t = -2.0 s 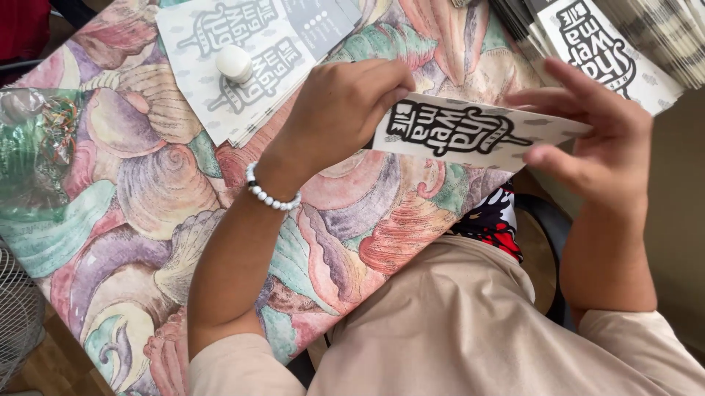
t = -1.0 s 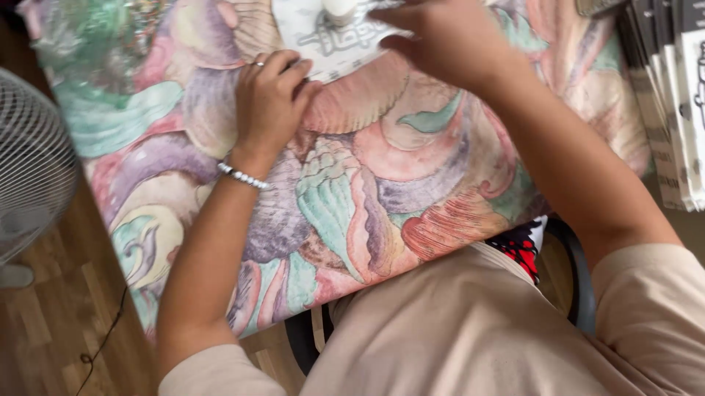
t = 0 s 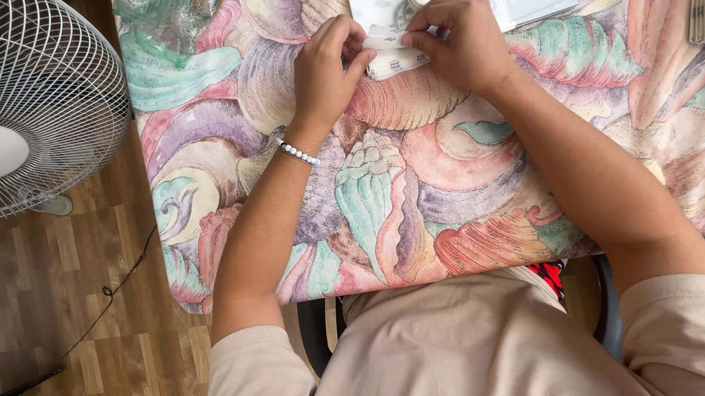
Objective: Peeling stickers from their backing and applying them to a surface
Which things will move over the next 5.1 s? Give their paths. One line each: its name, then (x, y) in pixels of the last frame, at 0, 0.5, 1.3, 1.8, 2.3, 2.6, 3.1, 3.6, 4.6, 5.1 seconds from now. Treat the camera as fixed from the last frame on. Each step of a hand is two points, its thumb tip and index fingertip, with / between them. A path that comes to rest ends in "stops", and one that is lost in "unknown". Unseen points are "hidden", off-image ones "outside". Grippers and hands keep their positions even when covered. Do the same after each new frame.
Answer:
printed shawarma paper wrapper: (424, 17) (421, 18) (423, 26) (436, 7) outside outside (440, 34) (448, 25) stops
small white jar: (416, 3) (416, 3) hidden hidden outside hidden hidden hidden hidden hidden
left hand: (374, 51)/(361, 45) (374, 49)/(357, 50) (372, 40)/(372, 35) (383, 30)/(365, 36) outside outside/(355, 6) (343, 52)/outside (359, 52)/(359, 40) (366, 62)/(368, 48) (366, 64)/(372, 51)

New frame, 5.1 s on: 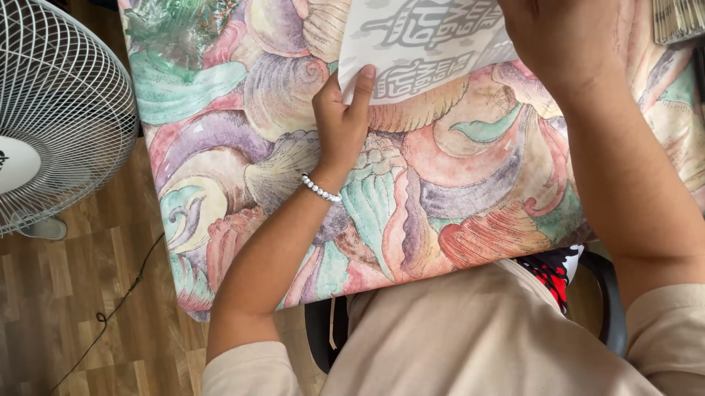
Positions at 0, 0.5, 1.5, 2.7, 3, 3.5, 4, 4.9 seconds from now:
printed shawarma paper wrapper: (435, 38) (486, 152) (462, 170) (465, 169) (468, 171) (470, 174) (475, 169) (471, 176)
left hand: (370, 72)/(374, 60) (379, 162)/(354, 144) (380, 114)/(384, 114) (385, 111)/(374, 127) (370, 114)/(365, 123) (391, 139)/(405, 108) (401, 146)/(408, 113) (399, 147)/(433, 112)

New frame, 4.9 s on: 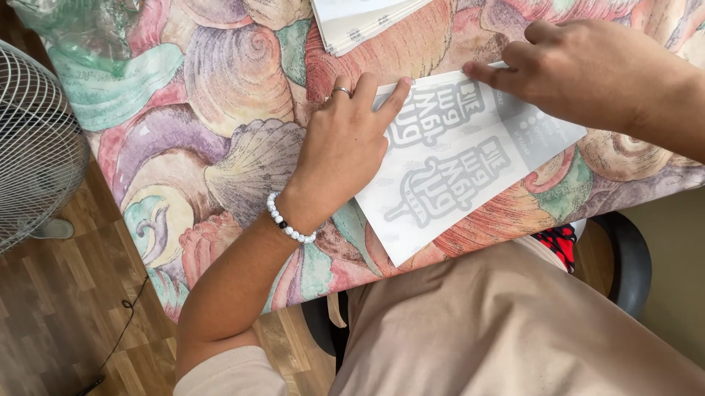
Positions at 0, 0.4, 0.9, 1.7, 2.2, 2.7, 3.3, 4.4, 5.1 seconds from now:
printed shawarma paper wrapper: (457, 154) (457, 154) (455, 148) (449, 152) (456, 144) (489, 130) (519, 54) (473, 113) (486, 96)
left hand: (369, 129)/(405, 83) (382, 124)/(402, 83) (386, 120)/(420, 77) (386, 115)/(407, 78) (408, 103)/(411, 84) (457, 94)/(446, 77) (429, 113)/(424, 81) (364, 105)/(368, 91) (361, 103)/(364, 97)
right hand: (538, 69)/(470, 67) (542, 66)/(472, 70) (598, 51)/(595, 62) (512, 73)/(507, 74) (560, 58)/(542, 53) (656, 51)/outside (554, 98)/(568, 69) unknown

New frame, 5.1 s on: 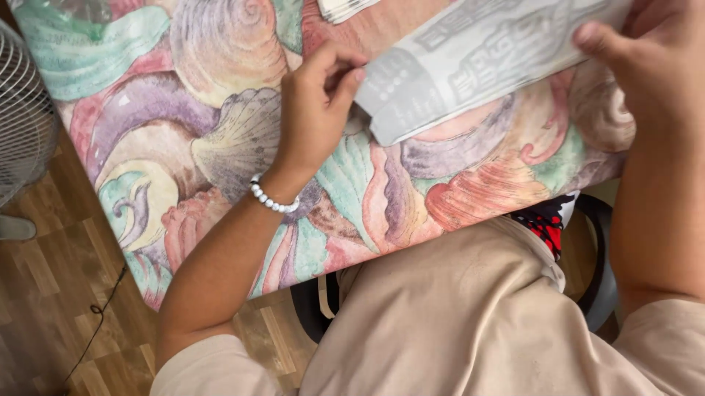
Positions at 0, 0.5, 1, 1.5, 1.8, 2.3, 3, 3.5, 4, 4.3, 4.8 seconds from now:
printed shawarma paper wrapper: (485, 66) (475, 64) (471, 60) (462, 64) (467, 67) (467, 68) (472, 72) (469, 67) (481, 70) (491, 73) (487, 71)
left hand: (360, 71)/(364, 63) (370, 96)/(356, 29) (414, 118)/(411, 91) (412, 125)/(408, 135) (408, 129)/(407, 143) (402, 130)/(411, 141) (366, 90)/(347, 54) (363, 86)/(351, 61) (368, 86)/(373, 73) (373, 84)/(376, 75) (370, 74)/(375, 58)
right hand: (569, 32)/(587, 3) (544, 56)/(568, 31) (534, 57)/(565, 45) (504, 107)/(507, 78) (503, 118)/(498, 102) (510, 113)/(500, 111) (452, 165)/(422, 142) (465, 154)/(421, 133) outside (588, 19)/outside (586, 33)/(611, 22)

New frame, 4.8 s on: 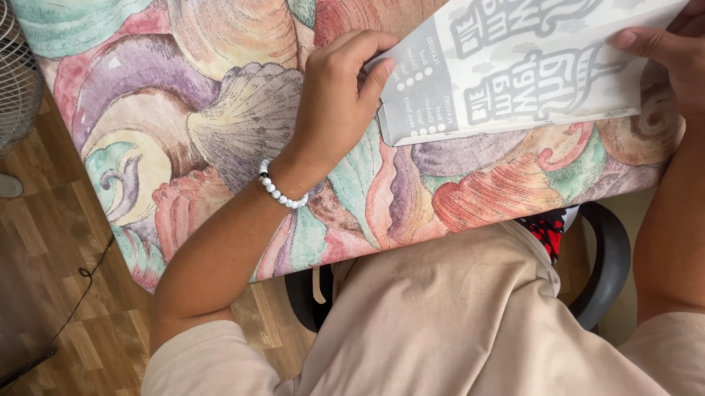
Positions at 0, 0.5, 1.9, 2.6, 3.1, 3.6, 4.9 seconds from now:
printed shawarma paper wrapper: (512, 66) (512, 68) (523, 90) (521, 90) (516, 91) (519, 87) (510, 88)
left hand: (390, 60)/(397, 42) (383, 54)/(393, 43) (401, 139)/(410, 140) (406, 138)/(405, 143) (403, 137)/(405, 141) (406, 136)/(404, 142) (418, 154)/(463, 125)
right hand: (620, 32)/(648, 22) (610, 37)/(654, 19) (451, 140)/(439, 136) (505, 134)/(489, 127) (531, 137)/(527, 123) (573, 124)/(559, 117) (543, 116)/(538, 121)

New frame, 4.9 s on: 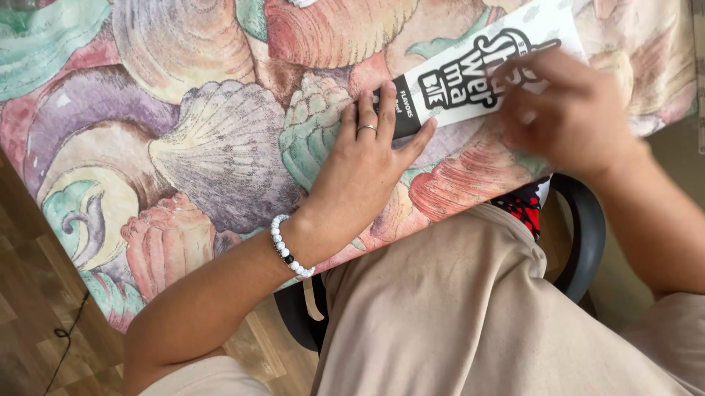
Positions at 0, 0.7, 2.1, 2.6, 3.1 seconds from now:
printed shawarma paper wrapper: (474, 77) (490, 75) (483, 76) (504, 76) (532, 35)
left hand: (397, 153)/(436, 118) (388, 146)/(424, 126) (407, 125)/(408, 79) (425, 97)/(425, 79) (446, 39)/(445, 31)
right hand: (508, 101)/(504, 106) (447, 99)/(412, 74) (564, 40)/(522, 18) outside outside

